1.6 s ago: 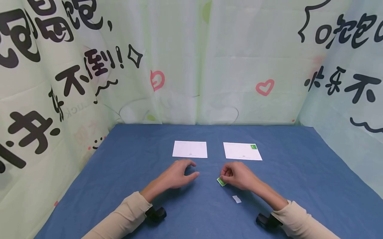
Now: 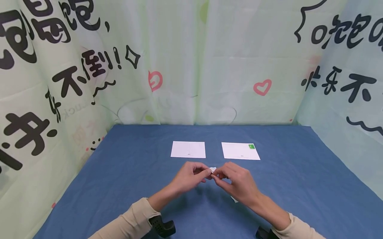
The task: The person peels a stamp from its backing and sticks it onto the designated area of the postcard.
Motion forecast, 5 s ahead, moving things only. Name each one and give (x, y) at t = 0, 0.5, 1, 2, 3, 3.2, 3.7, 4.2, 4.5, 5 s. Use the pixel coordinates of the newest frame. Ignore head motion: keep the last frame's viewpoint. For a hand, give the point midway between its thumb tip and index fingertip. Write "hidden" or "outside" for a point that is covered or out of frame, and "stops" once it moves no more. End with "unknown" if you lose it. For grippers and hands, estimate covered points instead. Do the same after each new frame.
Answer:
green postage stamp: (212, 169) (213, 169) (213, 171) (210, 175) (209, 177) (209, 179) (207, 177) (205, 172) (205, 169) (205, 163)
white stamp backing paper: (212, 170) (213, 170) (212, 174) (217, 176) (218, 189) stops
left hand: (218, 172) (216, 172) (216, 174) (213, 177) (212, 178) (213, 179) (212, 178) (208, 174) (203, 170) (189, 158)
right hand: (218, 176) (216, 177) (218, 176) (224, 176) (218, 183) (218, 183) (217, 180) (214, 174) (214, 169) (214, 164)

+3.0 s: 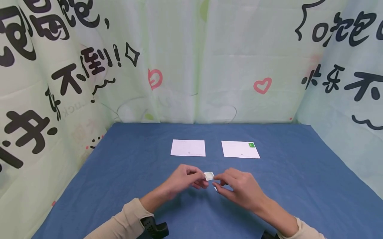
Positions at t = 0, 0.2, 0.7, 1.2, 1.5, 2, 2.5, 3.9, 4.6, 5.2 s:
green postage stamp: (209, 176) (209, 177) (207, 176) (205, 171) (205, 168) (205, 162) (204, 157) (201, 147) (202, 143) (200, 143)
left hand: (212, 177) (213, 178) (211, 177) (208, 172) (203, 168) (189, 157) (179, 148) stops
right hand: (218, 182) (218, 182) (216, 179) (214, 172) (214, 168) (214, 163) (212, 158) (209, 149) (208, 144) (209, 145)

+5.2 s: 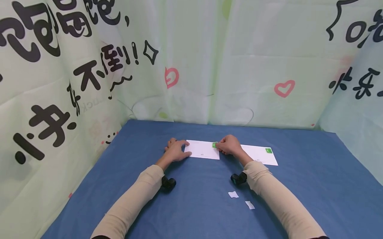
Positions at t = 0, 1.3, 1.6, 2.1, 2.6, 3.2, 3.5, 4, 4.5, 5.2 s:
right hand: (223, 148) (224, 144) (221, 143) (216, 147) (214, 149) (213, 150) unknown

